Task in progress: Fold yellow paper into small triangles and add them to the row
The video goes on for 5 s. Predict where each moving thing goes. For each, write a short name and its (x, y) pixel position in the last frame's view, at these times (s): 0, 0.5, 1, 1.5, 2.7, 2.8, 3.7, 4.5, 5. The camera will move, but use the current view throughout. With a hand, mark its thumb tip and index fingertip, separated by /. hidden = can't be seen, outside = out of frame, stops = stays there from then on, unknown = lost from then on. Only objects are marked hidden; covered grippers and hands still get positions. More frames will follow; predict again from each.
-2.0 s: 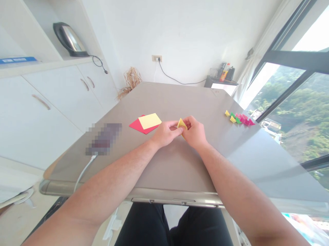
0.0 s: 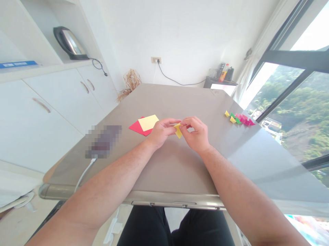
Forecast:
small folded yellow paper: (178, 131) (178, 132) (177, 131) (174, 125) (179, 120) (179, 120) (179, 122) (179, 126) (180, 126)
left hand: (179, 130)/(181, 122) (179, 124)/(182, 123) (178, 124)/(181, 125) (174, 121)/(178, 123) (180, 126)/(178, 123) (181, 126)/(179, 124) (183, 128)/(180, 129) (183, 126)/(179, 128) (179, 126)/(176, 130)

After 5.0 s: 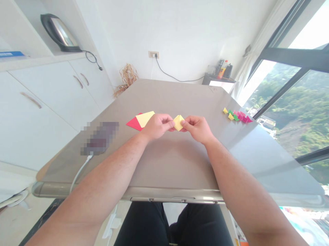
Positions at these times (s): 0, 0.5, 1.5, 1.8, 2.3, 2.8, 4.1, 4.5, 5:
small folded yellow paper: (178, 122) (177, 122) (176, 126) stops

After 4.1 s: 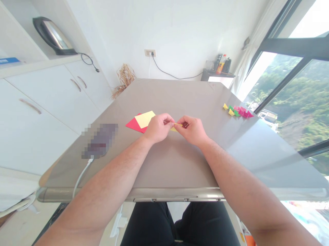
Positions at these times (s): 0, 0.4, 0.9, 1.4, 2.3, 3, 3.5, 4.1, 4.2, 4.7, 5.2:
small folded yellow paper: (174, 127) (174, 126) (175, 127) (176, 128) (178, 133) (173, 114) (173, 113) (173, 114) (173, 114) (176, 116) (177, 117)
left hand: (174, 124)/(173, 125) (172, 122)/(171, 123) (173, 123)/(172, 124) (174, 126)/(173, 127) (176, 133)/(174, 136) (174, 118)/(171, 120) (174, 118)/(170, 122) (173, 119)/(170, 123) (173, 119)/(170, 123) (176, 120)/(172, 124) (178, 119)/(174, 125)
right hand: (175, 126)/(179, 129) (176, 124)/(180, 127) (176, 125)/(180, 129) (181, 128)/(184, 131) (183, 131)/(184, 134) (179, 121)/(177, 123) (178, 119)/(178, 126) (176, 120)/(179, 123) stops

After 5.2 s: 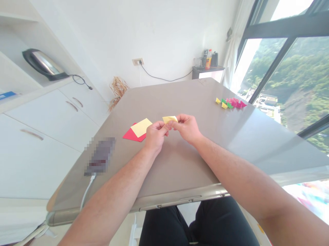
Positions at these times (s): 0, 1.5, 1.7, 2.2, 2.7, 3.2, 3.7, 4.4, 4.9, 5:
small folded yellow paper: (170, 120) (167, 125) (167, 126) (168, 126) (168, 126) (167, 127) (167, 128) (166, 124) stops
left hand: (172, 122)/(169, 128) (168, 122)/(166, 123) stops

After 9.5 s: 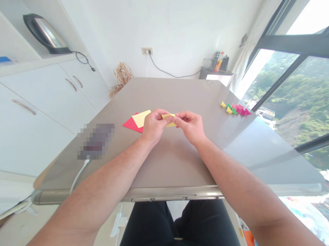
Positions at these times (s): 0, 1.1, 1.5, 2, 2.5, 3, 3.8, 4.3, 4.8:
left hand: (175, 116)/(169, 116) (179, 119)/(172, 115) (180, 121)/(173, 117) (177, 118)/(170, 116) (175, 116)/(169, 114) (173, 117)/(171, 119) (169, 113)/(167, 115) (168, 112)/(167, 115) (171, 117)/(171, 112)
right hand: (172, 118)/(174, 119) (175, 117)/(176, 120) (177, 118)/(178, 120) (176, 117)/(177, 121) (174, 118)/(176, 122) (172, 120)/(175, 124) (173, 121)/(177, 126) (173, 121)/(176, 126) (176, 118)/(176, 120)

